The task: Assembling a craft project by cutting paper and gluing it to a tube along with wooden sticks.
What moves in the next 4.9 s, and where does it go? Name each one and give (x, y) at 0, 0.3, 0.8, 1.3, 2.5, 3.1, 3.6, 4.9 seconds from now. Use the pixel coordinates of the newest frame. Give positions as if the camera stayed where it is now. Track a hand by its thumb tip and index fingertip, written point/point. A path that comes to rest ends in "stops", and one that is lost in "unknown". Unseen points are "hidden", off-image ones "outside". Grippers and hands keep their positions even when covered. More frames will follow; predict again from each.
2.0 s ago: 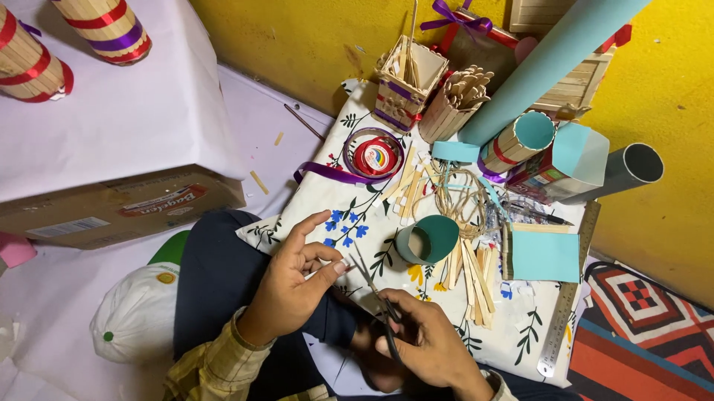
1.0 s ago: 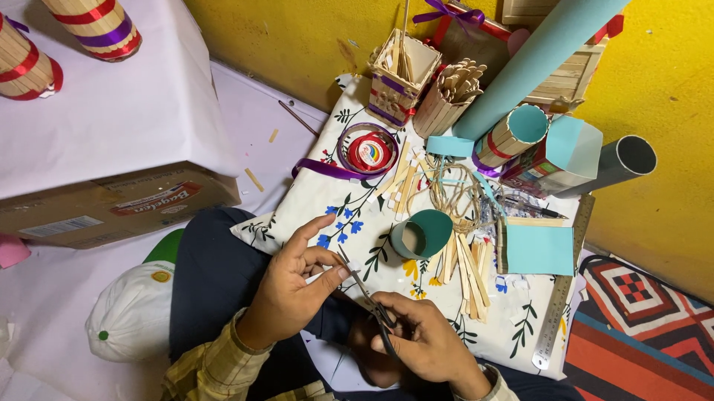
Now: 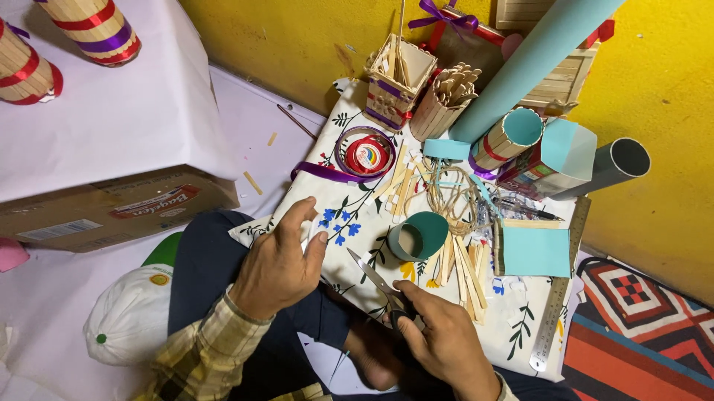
black-handled scissors: (388, 293) (385, 293) (393, 283) (395, 295) (471, 264) (481, 249) stops
short tube wrapped in light blue paper: (418, 237) (418, 237) (418, 237) (418, 237) (422, 225) (406, 309) (397, 330) (394, 306)
left hand: (320, 237)/(304, 200) (321, 222)/(312, 182) (350, 235)/(356, 209) (348, 268)/(346, 266) (409, 241)/(406, 211) (391, 289)/(384, 242) (402, 313)/(414, 285) (394, 278)/(398, 231)
right hand: (402, 324)/(400, 285) (401, 323)/(397, 285) (410, 316)/(412, 280) (413, 314)/(405, 277) (470, 285)/(473, 282) (445, 284)/(436, 265) (428, 291)/(425, 282) (430, 280)/(429, 285)

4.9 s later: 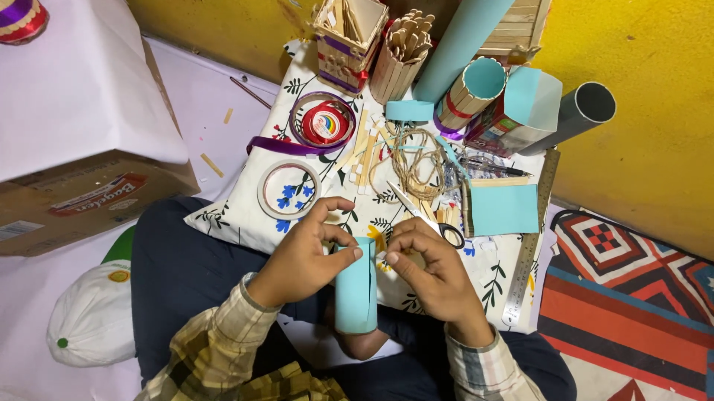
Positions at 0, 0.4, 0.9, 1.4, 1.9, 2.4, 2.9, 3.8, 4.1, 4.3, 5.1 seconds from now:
left hand: (353, 259)/(354, 208) (356, 263)/(363, 215) (354, 264)/(359, 223) stops
right hand: (388, 257)/(388, 262) (379, 261)/(380, 265) (377, 259)/(379, 262) (374, 262)/(376, 265) (375, 263)/(377, 269) (375, 264)/(379, 269) (375, 263)/(379, 266) (374, 258)/(376, 260) (373, 260)/(376, 259) (371, 262)/(375, 260) (370, 275)/(375, 279)

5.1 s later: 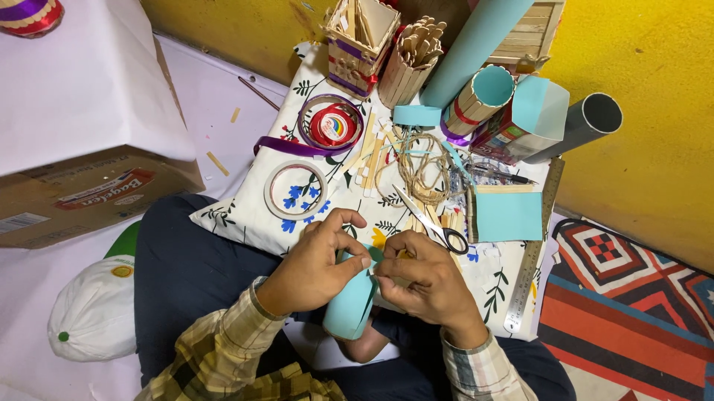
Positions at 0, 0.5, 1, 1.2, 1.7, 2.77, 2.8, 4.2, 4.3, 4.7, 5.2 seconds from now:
right hand: (376, 276)/(380, 280) (379, 278)/(380, 276) (377, 266)/(377, 267) (377, 265)/(377, 264) (377, 264)/(383, 265) (380, 263)/(383, 264) (380, 263)/(383, 264) (370, 279)/(379, 262) (367, 285)/(380, 262) (381, 261)/(381, 260) (381, 262)/(383, 265)

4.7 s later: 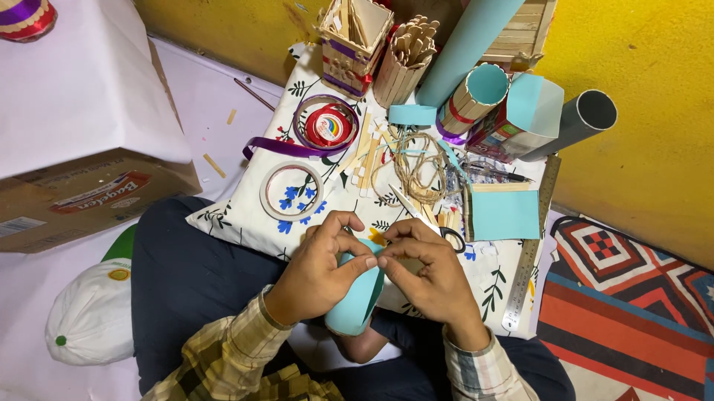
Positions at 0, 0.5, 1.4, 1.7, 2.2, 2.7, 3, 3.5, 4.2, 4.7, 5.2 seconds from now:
short tube wrapped in light blue paper: (356, 291) (354, 288) (366, 279) (362, 279) (356, 282) (355, 281) (355, 282) (354, 279) (357, 280) stops
left hand: (366, 263)/(362, 234) (371, 260)/(359, 233) (364, 256)/(354, 224) (364, 261)/(357, 229) (364, 266)/(362, 240) (363, 265)/(359, 247) (362, 267)/(359, 243) (358, 266)/(355, 246) (362, 268)/(359, 241) (361, 268)/(360, 250) (362, 271)/(362, 241)

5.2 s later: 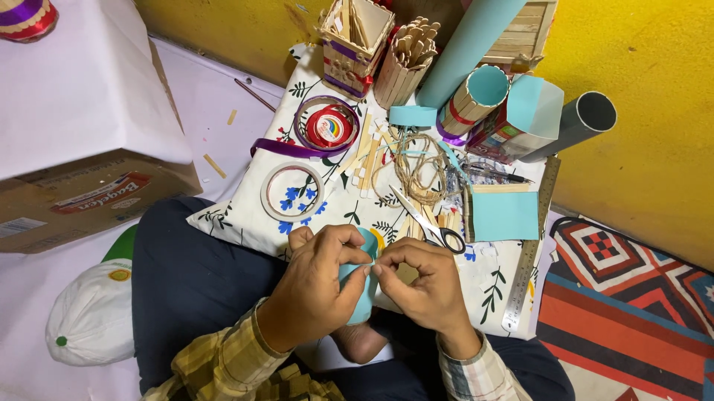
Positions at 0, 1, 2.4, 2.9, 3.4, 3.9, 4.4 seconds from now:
short tube wrapped in light blue paper: (359, 281) (359, 280) (367, 255) (367, 270) (368, 275) stops
left hand: (361, 271)/(361, 241) (363, 278)/(362, 254) (357, 260)/(346, 213) (365, 263)/(365, 255) (367, 255)/(362, 225) (372, 257)/(367, 226) (374, 260)/(371, 231)
right hand: (378, 273)/(379, 272) (382, 265)/(383, 273) (377, 280)/(368, 248) (403, 258)/(389, 229) (394, 262)/(394, 266) (391, 255)/(396, 225) (387, 262)/(396, 228)

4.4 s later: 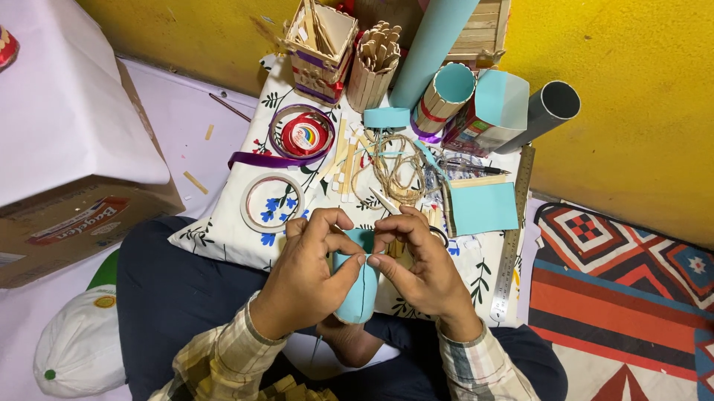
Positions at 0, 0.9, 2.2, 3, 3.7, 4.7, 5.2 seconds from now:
short tube wrapped in light blue paper: (356, 278) (359, 281) (353, 240) (357, 190) (373, 183) stops
wooden craft stick: hidden hidden hidden hidden hidden (351, 231) (354, 266)
left hand: (356, 262)/(352, 234) (363, 257)/(348, 233) (333, 221)/(326, 197) (361, 191)/(368, 173) (346, 141)/(338, 132) (371, 216)/(371, 201) (377, 244)/(377, 241)
right hand: (370, 263)/(375, 229) (374, 258)/(383, 219) (357, 314)/(366, 226) (356, 289)/(384, 212) (371, 303)/(400, 204) (400, 213)/(396, 183) (378, 238)/(370, 217)

